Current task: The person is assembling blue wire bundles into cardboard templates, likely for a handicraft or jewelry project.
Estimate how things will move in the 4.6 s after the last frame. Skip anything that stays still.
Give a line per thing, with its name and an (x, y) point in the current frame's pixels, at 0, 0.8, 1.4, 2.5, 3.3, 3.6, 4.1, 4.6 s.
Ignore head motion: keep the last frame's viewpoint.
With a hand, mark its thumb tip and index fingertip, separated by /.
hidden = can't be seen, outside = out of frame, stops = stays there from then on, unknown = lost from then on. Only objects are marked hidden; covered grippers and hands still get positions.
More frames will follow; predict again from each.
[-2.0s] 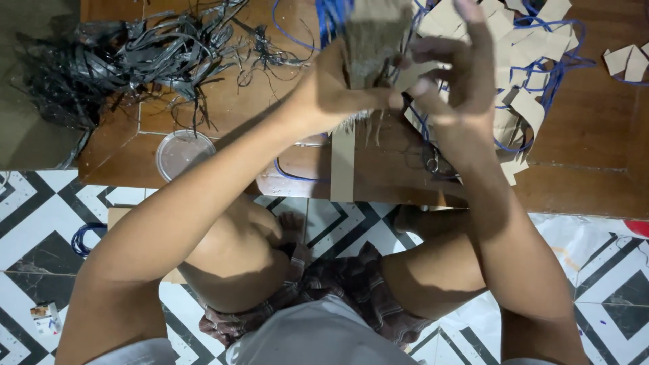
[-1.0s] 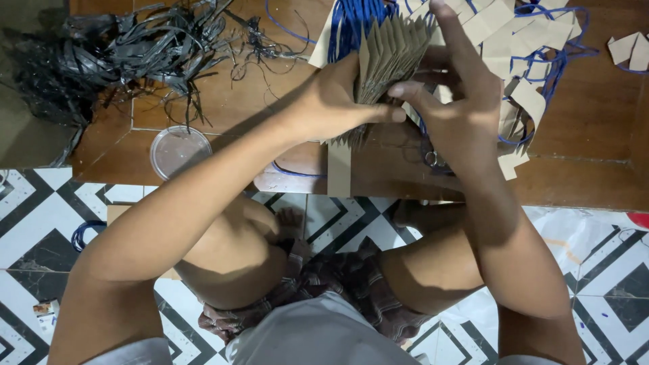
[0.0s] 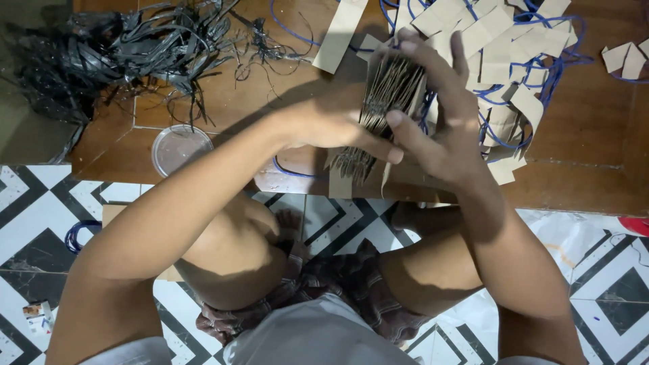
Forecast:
stack of cardboard strips with blue cord loops: (383, 106) (366, 52) (303, 37) (356, 46) (397, 84) (402, 106) (409, 113) (407, 142)
cardboard strip with blue cord loop: (341, 182) (341, 182) (341, 166) (396, 99) hidden hidden hidden hidden
left hand: (396, 158)/(397, 125) (371, 80)/(367, 87) (308, 5)/(319, 7) (397, 84)/(390, 52) (389, 133)/(409, 93) (407, 167)/(408, 127) (397, 173)/(406, 137) (385, 179)/(381, 165)
right hand: (389, 119)/(402, 49) (418, 91)/outside (352, 154)/(333, 137) (391, 85)/(385, 60) (389, 121)/(423, 46) (392, 122)/(407, 72) (382, 118)/(402, 71) (426, 117)/(416, 124)

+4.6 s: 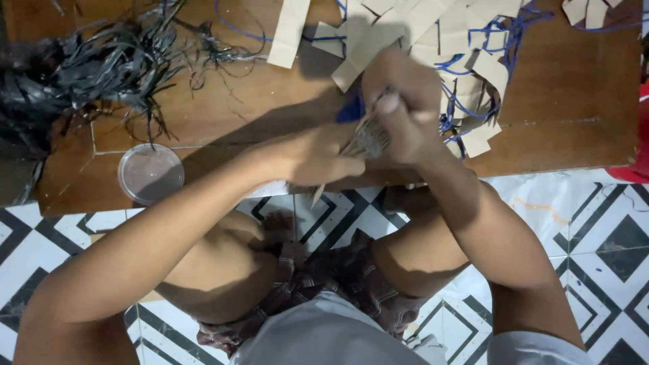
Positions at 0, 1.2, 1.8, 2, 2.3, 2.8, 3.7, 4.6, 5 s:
stack of cardboard strips with blue cord loops: (367, 132) (355, 77) (267, 13) (255, 12) (263, 19) (267, 29) (270, 35) (276, 33) (334, 61)
cardboard strip with blue cord loop: hidden hidden (475, 81) (516, 117) (412, 118) (408, 154) hidden hidden hidden
cardboard strip with blue cord loop: hidden hidden hidden hidden hidden hidden hidden (419, 62) (382, 56)
left hand: (355, 172)/(350, 158) (378, 89)/(375, 103) outside outside outside outside/(296, 7) outside/(295, 2) (304, 0)/outside (361, 99)/(361, 42)
right hand: (375, 105)/(371, 113) (455, 54)/(449, 49) outside (501, 1)/outside (443, 32)/(444, 22) (461, 92)/(442, 89) (424, 34)/(428, 13) (458, 16)/outside (431, 22)/(432, 1)

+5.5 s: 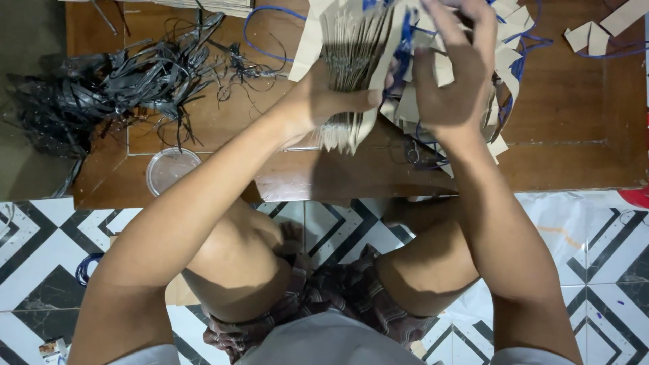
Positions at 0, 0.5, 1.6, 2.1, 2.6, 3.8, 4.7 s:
stack of cardboard strips with blue cord loops: (352, 63) (367, 57) (365, 76) (390, 121) (383, 125) (341, 46) (337, 34)
left hand: (380, 106)/(387, 67) (378, 113)/(370, 55) (376, 127)/(378, 82) (379, 153)/(377, 151) (384, 148)/(379, 148) (363, 74)/(366, 68) (370, 86)/(356, 36)
right hand: (421, 54)/(425, 3) (381, 83)/(408, 8) (371, 104)/(392, 28) (398, 129)/(382, 98) (414, 71)/(397, 101) (353, 106)/(353, 101) (371, 82)/(404, 15)

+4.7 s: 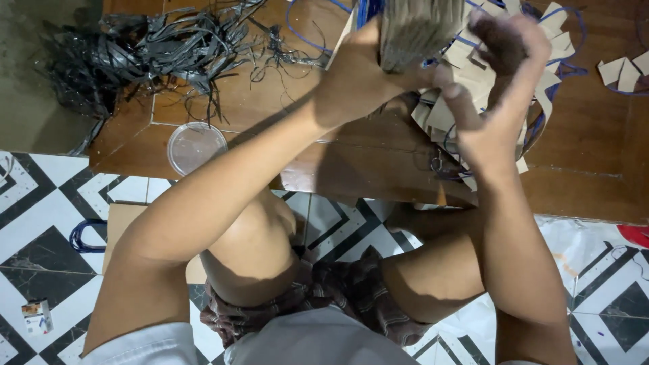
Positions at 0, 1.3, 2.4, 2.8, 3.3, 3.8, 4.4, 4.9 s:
stack of cardboard strips with blue cord loops: (416, 35) (376, 59) (394, 47) (415, 71) (357, 22) (385, 33) (364, 32) (393, 39)
cardboard strip with blue cord loop: hidden hidden (477, 122) (464, 133) (413, 125) stops
left hand: (441, 91)/(430, 41) (408, 55)/(390, 81) (402, 83)/(401, 28) (392, 98)/(423, 50) (379, 23)/outside (379, 55)/(369, 22) (371, 50)/(355, 26) (383, 74)/(384, 27)
right hand: (436, 87)/(493, 28) (449, 126)/(456, 118) (484, 67)/(478, 66) (469, 75)/(460, 68) (477, 63)/(525, 21) (429, 60)/(427, 46) (516, 63)/(569, 30) (440, 82)/(468, 28)

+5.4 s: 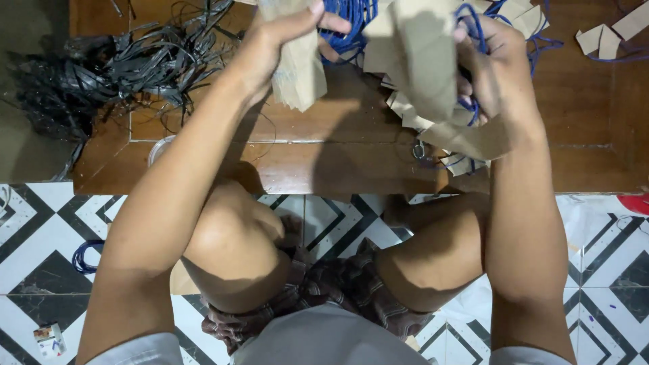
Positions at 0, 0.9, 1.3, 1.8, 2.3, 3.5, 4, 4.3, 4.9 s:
stack of cardboard strips with blue cord loops: (298, 51) (305, 32) (304, 28) (338, 50) (330, 45) (373, 86) (328, 42) (322, 46) (370, 46)
cardboard strip with blue cord loop: (428, 61) (357, 98) (346, 90) (378, 29) hidden hidden hidden hidden hidden
left hand: (321, 16)/(337, 8) (326, 26)/(320, 9) (316, 13)/(320, 0) (370, 61)/(361, 39) (377, 73)/(373, 17) (382, 139)/(383, 98) (359, 30)/(361, 14) (352, 31)/(356, 15) (388, 112)/(378, 69)
right hand: (455, 40)/(443, 40) (408, 63)/(421, 13) (359, 117)/(361, 62) (381, 66)/(399, 39) (348, 104)/(355, 62) (385, 91)/(388, 21) (362, 96)/(384, 40) (361, 97)/(368, 42) (396, 70)/outside

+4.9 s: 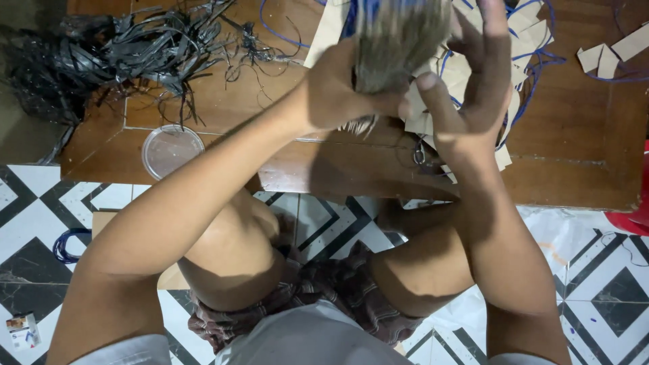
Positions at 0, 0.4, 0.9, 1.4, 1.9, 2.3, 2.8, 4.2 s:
stack of cardboard strips with blue cord loops: (393, 51) (383, 78) (390, 94) (400, 112) (408, 146) (405, 124) (343, 49) (366, 54)
left hand: (406, 118)/(399, 74) (397, 134)/(398, 93) (394, 153)/(398, 112) (379, 150)/(365, 142) (386, 173)/(386, 171) (397, 156)/(385, 155) (373, 26)/(380, 21) (411, 90)/(390, 86)
right hand: (419, 76)/outside (401, 97)/(423, 38) (385, 118)/(418, 44) (379, 108)/(382, 95) (420, 96)/(427, 133) (435, 65)/(418, 92) (360, 109)/(356, 103) (346, 132)/(364, 86)

